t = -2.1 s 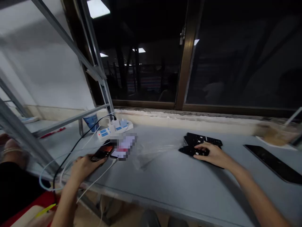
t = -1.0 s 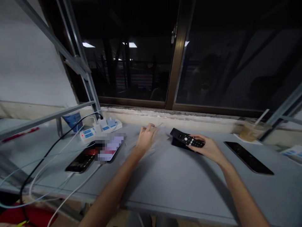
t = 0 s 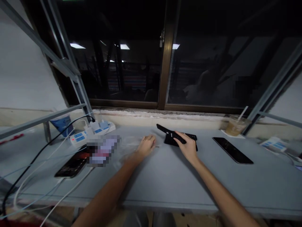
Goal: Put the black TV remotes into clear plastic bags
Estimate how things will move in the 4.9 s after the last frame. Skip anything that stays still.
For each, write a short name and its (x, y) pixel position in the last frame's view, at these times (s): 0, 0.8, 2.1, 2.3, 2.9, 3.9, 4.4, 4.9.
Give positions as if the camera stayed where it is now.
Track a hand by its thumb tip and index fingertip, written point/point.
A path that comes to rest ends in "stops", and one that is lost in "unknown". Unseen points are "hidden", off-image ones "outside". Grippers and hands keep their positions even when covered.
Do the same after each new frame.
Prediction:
black TV remote: (171, 133) (177, 127) (153, 148) (158, 144) (155, 142) (140, 130) stops
black TV remote: hidden hidden (185, 144) (185, 144) hidden (182, 142) (181, 143) (176, 144)
clear plastic bag: (139, 146) (137, 140) (144, 150) (153, 146) (156, 142) (140, 130) stops
clear plastic bag: hidden hidden hidden hidden hidden hidden (145, 149) (136, 143)
left hand: (153, 145)/(155, 145) (146, 140)/(153, 136) (167, 150)/(165, 142) (166, 147)/(166, 136) (161, 146)/(162, 136) (149, 129)/(148, 123) (157, 150)/(158, 149) (147, 136)/(150, 135)
right hand: (176, 138)/(174, 131) (183, 133)/(185, 125) (167, 143)/(161, 138) (173, 137)/(166, 137) (172, 142)/(170, 136) (181, 144)/(178, 142) (184, 146)/(187, 144) (181, 151)/(183, 146)

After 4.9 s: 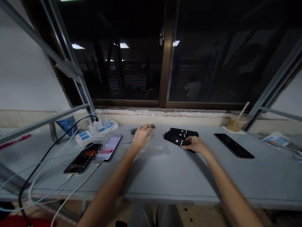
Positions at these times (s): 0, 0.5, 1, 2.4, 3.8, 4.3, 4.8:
black TV remote: (178, 141) (174, 139) (172, 139) (183, 125) (186, 132) (183, 134) (172, 136)
left hand: (149, 134)/(153, 132) (151, 140)/(157, 139) (149, 140)/(157, 139) (153, 136)/(155, 136) (153, 140)/(155, 134) (162, 144)/(160, 137) (159, 143)/(158, 138)
right hand: (183, 147)/(185, 142) (176, 144)/(177, 140) (178, 144)/(173, 137) (191, 132)/(182, 128) (197, 128)/(195, 129) (192, 126)/(191, 127) (186, 127)/(176, 129)

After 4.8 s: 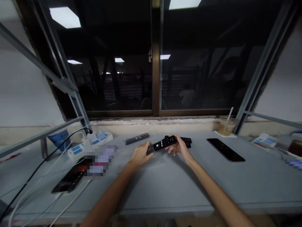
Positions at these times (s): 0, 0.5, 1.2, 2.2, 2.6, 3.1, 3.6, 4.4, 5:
black TV remote: (163, 144) (151, 151) (154, 149) (148, 146) (138, 146) (139, 148) (142, 145) (140, 142) (140, 142)
clear plastic bag: (136, 153) (139, 154) (151, 151) (152, 146) (141, 145) (141, 147) (143, 145) (141, 142) (141, 142)
clear plastic bag: hidden hidden hidden (149, 162) (149, 162) (149, 162) (149, 162) (148, 158) (141, 157)
left hand: (153, 152)/(152, 147) (155, 154)/(155, 148) (153, 155)/(152, 146) (151, 150)/(151, 141) (141, 149)/(140, 141) (142, 151)/(141, 145) (143, 153)/(144, 150) (159, 165)/(156, 158) (152, 150)/(154, 151)
right hand: (176, 135)/(169, 137) (166, 147)/(161, 141) (170, 141)/(170, 136) (170, 143)/(169, 137) (179, 141)/(177, 138) (176, 146)/(172, 144) (180, 145)/(175, 142) (184, 146)/(183, 143) (184, 147)/(186, 143)

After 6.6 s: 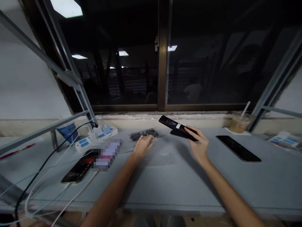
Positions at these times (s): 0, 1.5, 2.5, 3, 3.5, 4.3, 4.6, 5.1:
black TV remote: (178, 128) (176, 133) (180, 138) (173, 142) (164, 144) (168, 141) (165, 140) (164, 145)
clear plastic bag: (143, 146) (143, 148) (144, 149) (144, 152) (147, 151) (160, 144) (162, 141) (163, 145)
left hand: (155, 142)/(154, 141) (154, 144)/(156, 142) (157, 145)/(159, 138) (161, 150)/(164, 143) (157, 149)/(163, 143) (159, 149)/(159, 137) (155, 146)/(156, 139) (161, 150)/(159, 142)
right hand: (191, 136)/(184, 128) (185, 132)/(186, 130) (194, 134)/(191, 133) (190, 131)/(182, 135) (175, 136)/(172, 133) (181, 132)/(179, 129) (180, 135)/(175, 133) (176, 141)/(173, 135)

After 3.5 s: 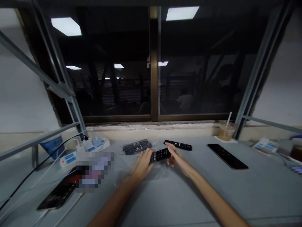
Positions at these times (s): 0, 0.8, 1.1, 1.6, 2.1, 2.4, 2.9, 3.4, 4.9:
black TV remote: (158, 156) (160, 152) (158, 151) (156, 155) (153, 159) (148, 157) (152, 158) (147, 156) (139, 154)
clear plastic bag: (140, 164) (153, 156) (155, 152) (155, 155) (154, 159) (151, 157) (154, 157) (152, 155) (140, 154)
clear plastic bag: (152, 174) (152, 174) (152, 174) (152, 174) (152, 174) (152, 174) (152, 174) (152, 174) (146, 170)
left hand: (150, 162)/(156, 154) (152, 161)/(152, 149) (148, 158)/(149, 151) (154, 163)/(153, 153) (160, 168)/(157, 157) (156, 162)/(153, 152) (158, 164)/(155, 153) (148, 160)/(148, 152) (157, 167)/(159, 159)
right hand: (167, 147)/(165, 144) (174, 143)/(171, 140) (172, 146)/(167, 144) (168, 152)/(166, 146) (165, 155)/(164, 152) (167, 148)/(166, 154) (164, 152)/(163, 152) (172, 150)/(171, 144) (182, 155)/(182, 152)

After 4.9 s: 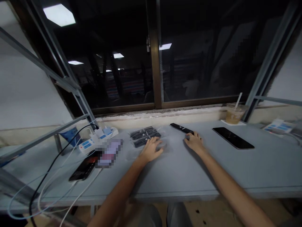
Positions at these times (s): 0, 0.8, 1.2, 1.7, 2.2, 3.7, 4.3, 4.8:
black TV remote: (182, 129) (182, 129) (182, 129) (182, 129) (182, 129) (180, 131) (175, 131) (174, 127)
clear plastic bag: (152, 152) (152, 151) (151, 149) (151, 149) (148, 150) (142, 146) (140, 144) (140, 140)
left hand: (162, 149)/(164, 142) (154, 142)/(149, 137) (149, 140)/(145, 136) (148, 140)/(142, 135) (160, 147)/(161, 141) (151, 137)/(151, 134) (150, 139)/(154, 136) (146, 139)/(151, 137)
right hand: (186, 138)/(187, 136) (186, 139)/(187, 135) (185, 139)/(186, 135) (185, 139)/(187, 132) (186, 133)/(185, 131) (182, 134)/(181, 129) (177, 131)/(176, 128) (178, 132)/(174, 132)

